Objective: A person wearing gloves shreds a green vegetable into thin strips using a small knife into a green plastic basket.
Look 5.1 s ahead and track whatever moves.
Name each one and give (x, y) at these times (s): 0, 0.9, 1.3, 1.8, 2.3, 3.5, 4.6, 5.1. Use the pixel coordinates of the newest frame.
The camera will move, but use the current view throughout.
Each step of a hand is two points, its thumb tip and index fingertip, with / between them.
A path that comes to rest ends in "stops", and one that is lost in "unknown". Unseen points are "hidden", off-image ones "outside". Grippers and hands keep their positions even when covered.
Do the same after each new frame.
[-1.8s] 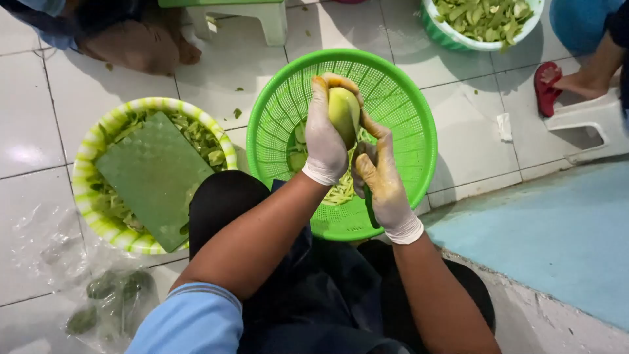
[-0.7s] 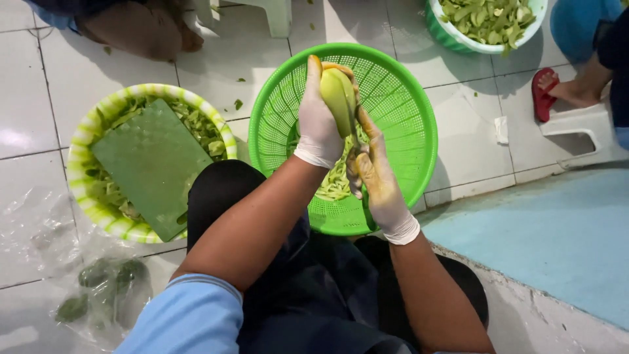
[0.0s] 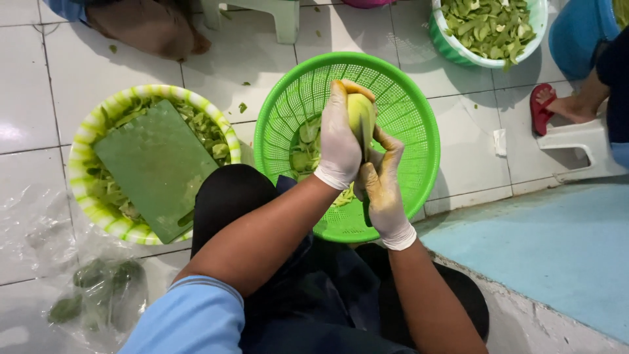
peeled pale green vegetable: (361, 120) (370, 123) (362, 124) (349, 121) (351, 113) (371, 118) (364, 125) (374, 127)
small green-handled knife: (366, 167) (366, 167) (363, 167) (358, 164) (360, 167) (402, 180) (369, 173) (373, 180)
left hand: (331, 83)/(371, 99) (345, 85)/(379, 104) (344, 77)/(381, 104) (332, 73)/(364, 100) (325, 69)/(358, 92) (350, 74)/(376, 96) (340, 82)/(372, 102) (352, 91)/(388, 106)
right hand: (368, 165)/(371, 133) (374, 158)/(379, 137) (368, 154)/(375, 135) (360, 163)/(374, 129) (361, 164)/(367, 125) (414, 166)/(392, 123) (376, 171)/(379, 128) (382, 168)/(384, 130)

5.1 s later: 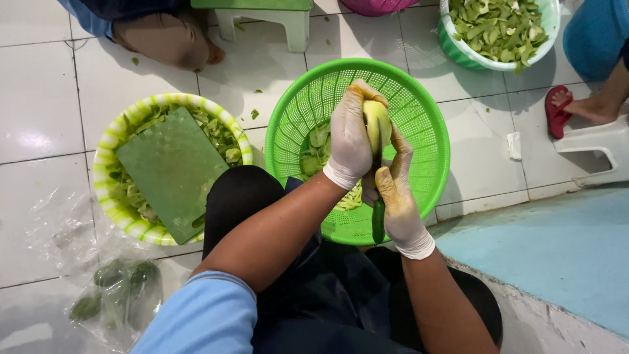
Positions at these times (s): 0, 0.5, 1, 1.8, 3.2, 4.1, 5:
peeled pale green vegetable: (376, 125) (387, 129) (370, 120) (374, 126) (381, 120) (390, 160) (386, 153)
small green-handled knife: (377, 177) (380, 182) (375, 174) (371, 179) (407, 159) (410, 181) (408, 181)
left hand: (355, 91)/(390, 105) (360, 94)/(392, 109) (337, 76)/(370, 99) (341, 82)/(374, 101) (398, 101)/(391, 91) (409, 145)/(402, 139) (403, 137)/(400, 132)
right hand: (385, 165)/(388, 128) (387, 164)/(390, 135) (378, 163)/(385, 124) (375, 165)/(378, 130) (411, 155)/(411, 120) (413, 141)/(406, 128) (417, 132)/(407, 117)

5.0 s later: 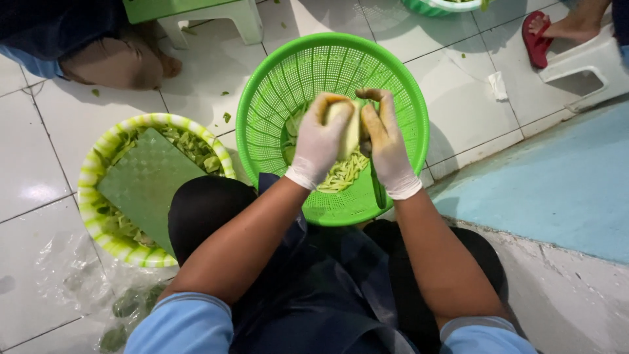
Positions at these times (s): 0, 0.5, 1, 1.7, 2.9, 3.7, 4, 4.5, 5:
peeled pale green vegetable: (345, 129) (330, 101) (346, 128) (350, 131) (327, 97) (330, 97) (328, 92) (339, 109) (337, 99)
small green-handled knife: (371, 152) (350, 139) (367, 146) (367, 145) (350, 135) (351, 132) (338, 131) (350, 116) (350, 120)
left hand: (357, 109)/(355, 104) (328, 79)/(327, 71) (357, 106)/(356, 104) (340, 87)/(343, 95) (317, 73)/(325, 78) (311, 74)/(327, 75) (301, 67)/(311, 73) (333, 90)/(342, 97) (326, 73)/(329, 77)
right hand: (368, 100)/(356, 86) (340, 129)/(343, 90) (360, 111)/(356, 88) (360, 107)/(351, 93) (350, 122)/(344, 93) (343, 116)/(334, 103) (333, 127)/(338, 89) (341, 110)/(349, 87) (342, 120)/(351, 84)

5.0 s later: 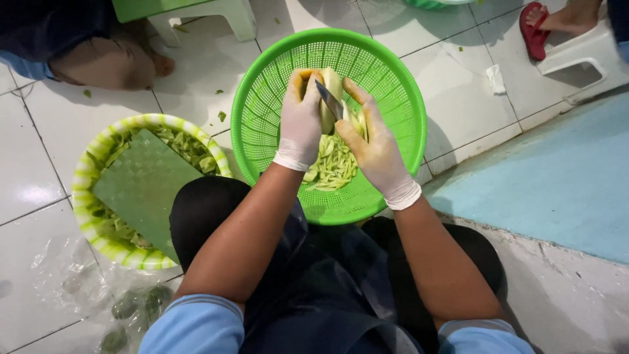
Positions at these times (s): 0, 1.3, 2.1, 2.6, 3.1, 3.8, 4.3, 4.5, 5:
peeled pale green vegetable: (330, 98) (311, 83) (327, 97) (332, 94) (344, 110) (329, 93) (335, 112) (337, 125) (346, 144)
small green-handled knife: (343, 120) (324, 135) (347, 125) (334, 115) (373, 133) (335, 122) (341, 112) (342, 111) (352, 103)
left hand: (318, 71)/(322, 76) (289, 61)/(299, 63) (320, 69)/(322, 78) (320, 70)/(326, 78) (346, 92)/(349, 104) (308, 72)/(318, 83) (330, 88)/(335, 105) (332, 94)/(337, 106) (349, 121)/(354, 123)
right hand: (335, 120)/(344, 82) (325, 138)/(326, 97) (345, 116)/(342, 97) (332, 114)/(343, 80) (365, 93)/(352, 88) (332, 121)/(342, 83) (340, 114)/(343, 88) (336, 118)/(345, 97) (346, 109)/(352, 104)

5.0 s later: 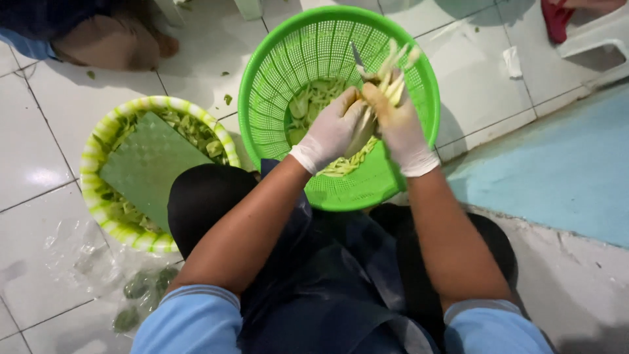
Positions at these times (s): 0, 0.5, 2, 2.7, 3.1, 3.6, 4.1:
peeled pale green vegetable: (360, 128) (337, 88) (333, 58) (344, 71) (334, 66) (346, 77) (350, 92)
small green-handled knife: (369, 84) (380, 115) (353, 115) (353, 110) (358, 109) (360, 105) (389, 118)
left hand: (364, 103)/(369, 105) (330, 62)/(340, 68) (315, 33)/(327, 38) (324, 48)/(336, 53) (315, 44)/(327, 44) (331, 53)/(343, 58) (351, 69)/(356, 77)
right hand: (362, 90)/(368, 85) (376, 96)/(384, 88) (352, 119)/(355, 72) (356, 107)/(357, 71) (360, 112)/(350, 72) (363, 102)/(354, 60) (389, 90)/(378, 64)

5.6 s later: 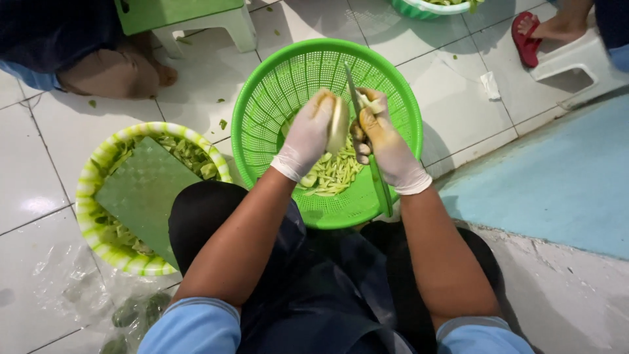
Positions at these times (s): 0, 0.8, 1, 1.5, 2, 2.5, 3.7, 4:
peeled pale green vegetable: (337, 122) (325, 107) (327, 107) (318, 107) (315, 105) (317, 107) (299, 95) (298, 96)
small green-handled knife: (369, 140) (374, 136) (373, 137) (378, 142) (365, 145) (361, 143) (317, 144) (318, 142)
left hand: (341, 103)/(346, 101) (356, 112)/(346, 102) (351, 114)/(341, 101) (347, 106)/(340, 102) (342, 101)/(338, 97) (342, 103)/(338, 98) (279, 65)/(300, 65) (280, 69)/(297, 58)
right hand: (365, 105)/(355, 94) (373, 107)/(360, 131) (372, 108)/(360, 127) (376, 112)/(363, 129) (357, 118)/(346, 100) (355, 118)/(347, 104) (319, 152)/(315, 110) (318, 150)/(315, 108)

